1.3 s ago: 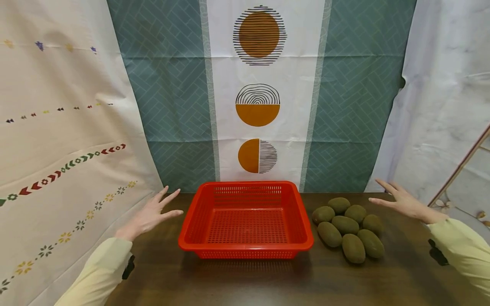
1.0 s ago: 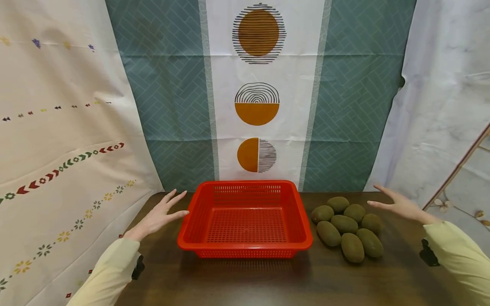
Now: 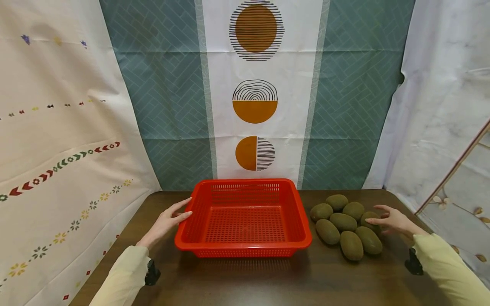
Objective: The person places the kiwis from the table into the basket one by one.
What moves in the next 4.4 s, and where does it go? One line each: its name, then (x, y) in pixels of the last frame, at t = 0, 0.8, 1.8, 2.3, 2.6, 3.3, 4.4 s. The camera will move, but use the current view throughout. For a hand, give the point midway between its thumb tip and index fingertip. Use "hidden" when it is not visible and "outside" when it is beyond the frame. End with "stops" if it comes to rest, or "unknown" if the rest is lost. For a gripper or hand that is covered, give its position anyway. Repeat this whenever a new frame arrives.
brown kiwi: (371, 221) (370, 220) (376, 214) (365, 207) (356, 205) (326, 192) (253, 200)
right hand: (371, 215) (369, 218) (374, 211) (367, 202) (357, 200) (327, 186) (250, 197)

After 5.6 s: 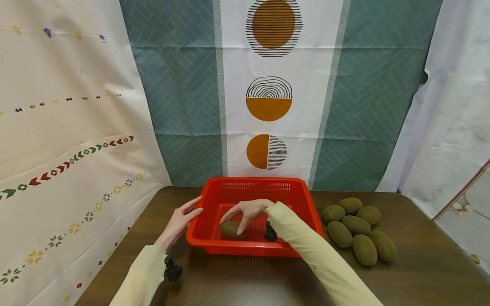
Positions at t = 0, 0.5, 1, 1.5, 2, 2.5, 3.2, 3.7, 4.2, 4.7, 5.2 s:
brown kiwi: (232, 229) (225, 234) stops
right hand: (226, 229) (220, 234) (218, 233) (224, 223) (234, 208) (256, 191) (306, 184) (342, 194) (369, 202) (373, 208) (370, 211)

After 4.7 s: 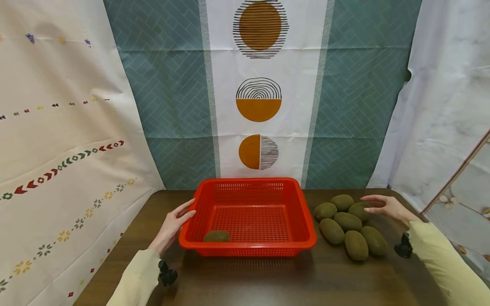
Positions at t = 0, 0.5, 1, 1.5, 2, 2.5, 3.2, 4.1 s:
brown kiwi: (360, 212) (360, 212) (361, 212) (363, 215) (367, 215) (364, 202) (343, 192) (300, 186)
right hand: (363, 205) (361, 208) (361, 210) (364, 214) (370, 211) (367, 200) (348, 190) (302, 183)

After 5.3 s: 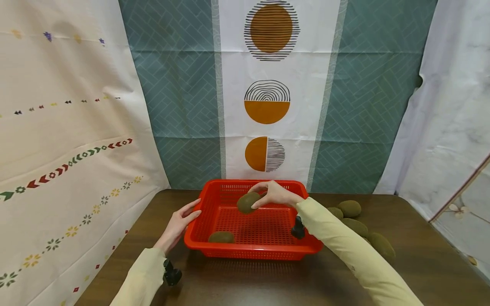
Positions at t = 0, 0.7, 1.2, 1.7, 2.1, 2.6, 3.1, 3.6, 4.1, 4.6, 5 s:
brown kiwi: (249, 202) (233, 212) (227, 216) (223, 220) stops
right hand: (248, 200) (230, 210) (225, 214) (222, 219) (221, 220) (223, 219) (228, 208) (241, 196) (276, 187) (315, 190) (348, 200)

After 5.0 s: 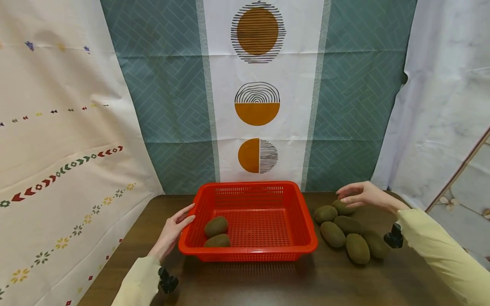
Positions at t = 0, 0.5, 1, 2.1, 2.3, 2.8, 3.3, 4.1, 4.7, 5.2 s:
brown kiwi: (375, 244) (375, 244) (375, 244) (378, 241) (377, 237) (358, 221) (333, 204) (282, 203) (256, 226) (248, 237)
right hand: (340, 197) (364, 218) (375, 233) (376, 234) (375, 230) (357, 215) (330, 200) (277, 200) (250, 225) (242, 237)

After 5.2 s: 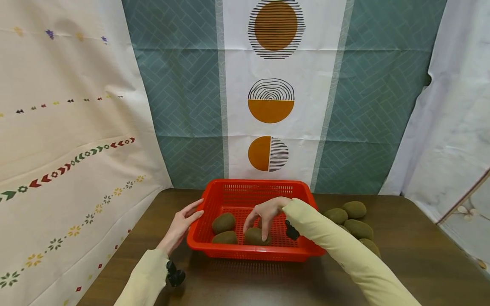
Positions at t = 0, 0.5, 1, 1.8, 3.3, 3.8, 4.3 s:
right hand: (251, 236) (247, 243) (246, 241) (262, 209) (360, 212) (366, 224) (363, 227)

